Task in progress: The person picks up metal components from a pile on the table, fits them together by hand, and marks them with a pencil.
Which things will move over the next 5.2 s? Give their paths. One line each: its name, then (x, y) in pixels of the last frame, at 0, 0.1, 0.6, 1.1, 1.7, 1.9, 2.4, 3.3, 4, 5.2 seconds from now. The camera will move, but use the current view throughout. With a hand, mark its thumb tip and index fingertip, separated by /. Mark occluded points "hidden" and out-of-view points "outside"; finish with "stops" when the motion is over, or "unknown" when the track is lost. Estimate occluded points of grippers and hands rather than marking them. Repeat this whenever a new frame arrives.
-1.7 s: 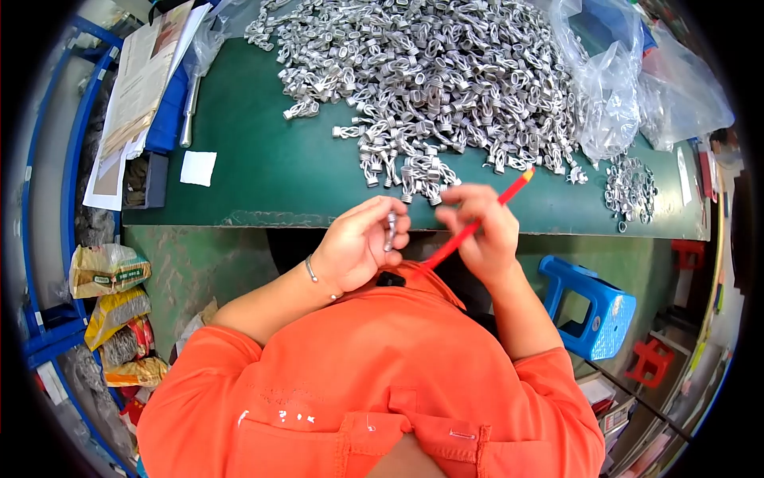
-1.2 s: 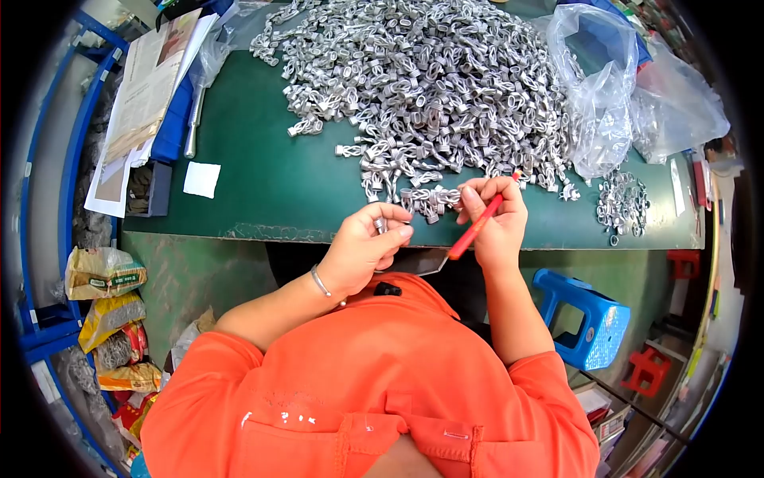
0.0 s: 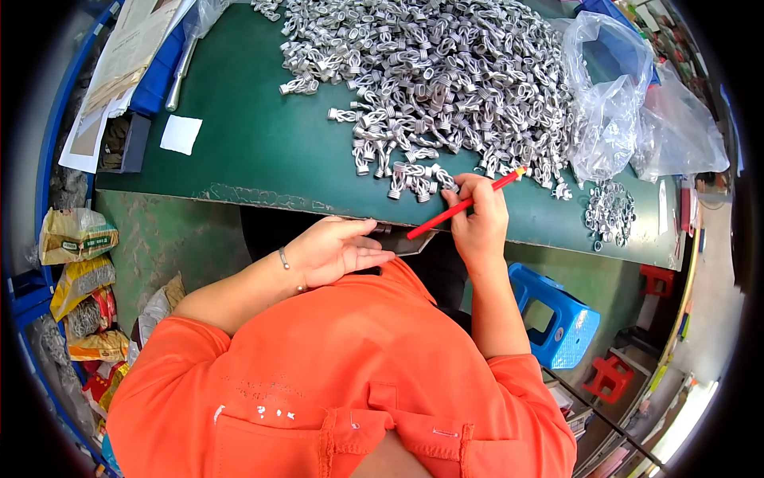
red pencil: (466, 204) (473, 209) (462, 247) (436, 204) (446, 228) (449, 232) (458, 241) (451, 231) (457, 224) (450, 241)
silver metal component: (444, 179) (452, 178) (417, 219) (357, 225) (365, 213) (358, 223) (351, 198) (359, 211) (347, 229) hidden
silver metal component: hidden hidden (411, 172) (412, 176) (399, 209) (393, 219) (381, 211) hidden (346, 253) hidden
silver metal component: hidden hidden hidden hidden (407, 171) (407, 171) (407, 171) (410, 210) (374, 241) hidden
silver metal component: hidden hidden hidden hidden (408, 185) (408, 185) (408, 185) (408, 185) (408, 185) (403, 217)
left hand: (371, 221)/(383, 224) (377, 230)/(388, 231) (401, 218)/(407, 206) (367, 192)/(375, 208) (390, 225)/(388, 208) (394, 234)/(390, 214) (372, 200)/(382, 193) (392, 219)/(396, 202) (360, 238)/(372, 234) (388, 222)/(394, 203)
right hand: (451, 192)/(468, 193) (454, 194)/(474, 196) (423, 235)/(456, 240) (417, 187)/(430, 189) (414, 220)/(441, 212) (427, 220)/(445, 213) (423, 220)/(447, 222) (422, 222)/(457, 217) (430, 209)/(456, 216) (416, 231)/(449, 229)

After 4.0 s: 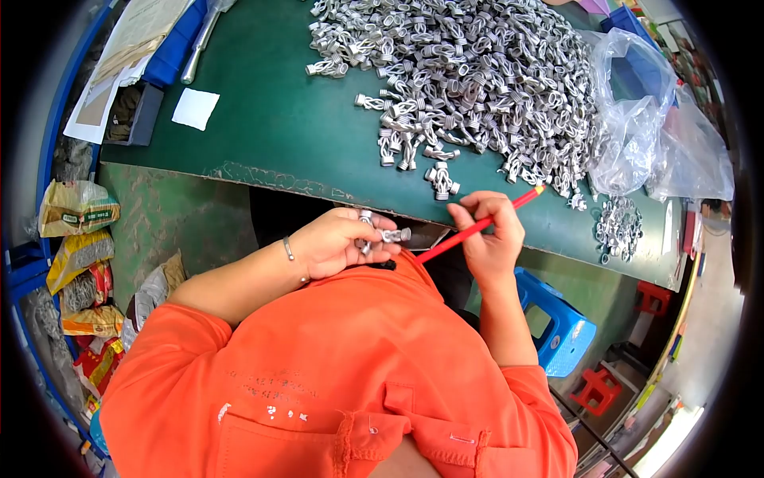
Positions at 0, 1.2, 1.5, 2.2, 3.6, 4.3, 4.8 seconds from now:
red pencil: (480, 225) (474, 242) (471, 263) (473, 231) (468, 219) (431, 178) (471, 220)
silver metal component: (442, 180) (434, 214) (416, 216) (386, 199) (380, 192) hidden hidden
silver metal component: hidden (440, 179) (440, 179) (430, 207) (394, 190) hidden hidden
silver metal component: (441, 153) (441, 153) (441, 153) (441, 153) (426, 189) (363, 232) hidden
silver metal component: hidden hidden hidden hidden hidden (409, 156) (432, 188)
left hand: (379, 231)/(391, 227) (414, 217)/(422, 198) (402, 202)/(417, 192) (411, 213)/(410, 195) (420, 204)/(421, 180) (358, 219)/(376, 217) (401, 219)/(407, 202)
right hand: (453, 207)/(480, 217) (440, 229)/(475, 230) (432, 246)/(471, 254) (454, 205)/(476, 210) (436, 205)/(466, 210) (410, 172)/(429, 164) (451, 197)/(470, 196)

